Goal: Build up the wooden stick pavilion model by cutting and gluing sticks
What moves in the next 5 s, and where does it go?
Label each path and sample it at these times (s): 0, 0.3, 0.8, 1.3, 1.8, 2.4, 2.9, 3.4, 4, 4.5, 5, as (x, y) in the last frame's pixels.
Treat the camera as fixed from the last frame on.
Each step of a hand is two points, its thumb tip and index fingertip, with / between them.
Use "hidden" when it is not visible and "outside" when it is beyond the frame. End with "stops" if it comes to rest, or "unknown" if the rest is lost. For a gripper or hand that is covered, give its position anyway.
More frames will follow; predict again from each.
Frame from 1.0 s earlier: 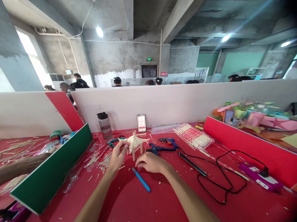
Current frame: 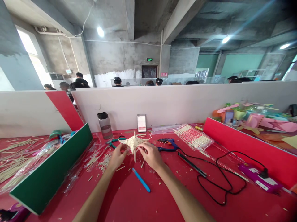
short wooden stick: (137, 148) hidden hidden hidden hidden hidden hidden hidden (144, 151) (144, 147) (145, 142)
left hand: (130, 148)/(129, 148) (130, 149)/(129, 150) (130, 148)/(130, 153) (130, 148)/(130, 153) (131, 149)/(131, 155) (131, 149)/(131, 156) (131, 149)/(131, 154) (131, 149)/(131, 152) (127, 148)/(126, 155) (127, 148)/(127, 151) (127, 146)/(128, 145)
right hand: (140, 148)/(137, 148) (141, 147)/(138, 147) (139, 147)/(137, 149) (140, 147)/(137, 148) (146, 143)/(143, 144) (141, 146)/(140, 148) (141, 147)/(140, 149) (145, 144)/(142, 146) (145, 153)/(144, 153) (142, 153)/(144, 151) (145, 147)/(143, 148)

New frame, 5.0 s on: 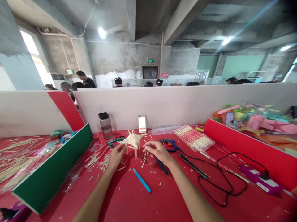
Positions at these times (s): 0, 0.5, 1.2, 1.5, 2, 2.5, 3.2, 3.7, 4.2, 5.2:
short wooden stick: (146, 142) (146, 142) (137, 151) (131, 146) (112, 140) hidden hidden hidden hidden hidden
short wooden stick: (121, 168) (121, 168) (121, 168) (121, 168) (121, 168) (121, 168) (124, 168) (124, 163) (131, 165) (133, 161)
left hand: (128, 146)/(128, 145) (117, 149)/(118, 151) (137, 150)/(137, 154) (128, 147)/(129, 151) (110, 141)/(108, 143) (111, 147)/(108, 150) (124, 168)/(121, 169) (124, 165)/(122, 167) (132, 160)/(131, 162) (133, 162)/(131, 162)
right hand: (145, 147)/(144, 148) (143, 150)/(147, 155) (139, 150)/(140, 162) (133, 159)/(139, 169) (139, 150)/(142, 157) (139, 152)/(136, 150) (138, 155)/(136, 156) (138, 158)/(137, 162) (133, 169)/(133, 167) (135, 162)/(133, 163)

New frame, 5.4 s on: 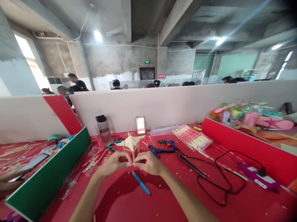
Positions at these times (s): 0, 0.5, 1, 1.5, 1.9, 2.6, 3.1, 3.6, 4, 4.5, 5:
short wooden stick: (132, 163) (132, 161) (132, 159) (137, 151) (138, 149) (136, 154) (135, 155) (135, 155) (135, 154) (135, 152) (136, 157)
left hand: (132, 164)/(131, 165) (133, 162)/(131, 163) (132, 158)/(131, 160) (131, 157)/(130, 158) (136, 157)/(135, 159) (138, 161)/(135, 163) (138, 161)/(135, 164) (137, 161)/(135, 164) (137, 160)/(135, 164) (133, 154)/(133, 158) (133, 163)/(131, 168)
right hand: (133, 165)/(132, 166) (135, 163)/(133, 163) (135, 160)/(133, 161) (139, 151)/(138, 153) (141, 149)/(139, 150) (138, 152)/(137, 153) (138, 153)/(137, 153) (138, 153)/(137, 153) (138, 153)/(138, 155) (138, 153)/(137, 154) (135, 159)/(136, 159)

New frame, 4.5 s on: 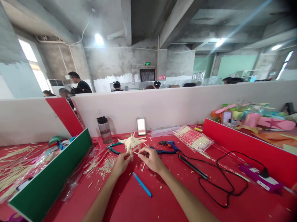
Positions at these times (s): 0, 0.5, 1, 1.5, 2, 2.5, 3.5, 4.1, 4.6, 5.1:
dark blue cutting shears: (155, 150) (155, 150) (155, 150) (156, 156) (161, 151) (150, 159) (148, 159) stops
short wooden stick: (136, 153) (136, 158) (137, 159) (138, 159) (140, 156) (139, 154) stops
left hand: (134, 155)/(134, 159) (134, 164)/(132, 169) (139, 156)/(137, 164) (141, 158)/(138, 163) (142, 157)/(140, 162) (142, 155)/(141, 160) (141, 155)/(139, 161) stops
right hand: (139, 154)/(138, 155) (136, 160)/(137, 160) (138, 159)/(140, 159) (156, 162)/(160, 150) (161, 152)/(160, 157) (152, 162)/(151, 164) (151, 161)/(149, 161) (151, 159)/(154, 164) stops

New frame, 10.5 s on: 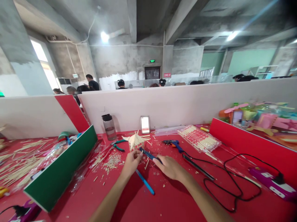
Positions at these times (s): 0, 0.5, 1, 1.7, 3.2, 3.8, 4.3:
dark blue cutting shears: (151, 157) (151, 157) (151, 157) (151, 157) (157, 158) (158, 165) (160, 160)
short wooden stick: (141, 152) (141, 153) (141, 153) (140, 153) (141, 158) (129, 156) (129, 149)
left hand: (145, 153)/(142, 156) (144, 153)/(143, 157) (145, 154)/(143, 158) (144, 154)/(142, 158) (143, 156)/(142, 156) (133, 157)/(132, 158) (128, 148)/(129, 147)
right hand: (154, 159)/(155, 164) (154, 159)/(156, 166) (154, 159)/(156, 166) (154, 159)/(156, 166) (159, 160)/(163, 159) (157, 169)/(161, 156) (134, 160)/(128, 151)

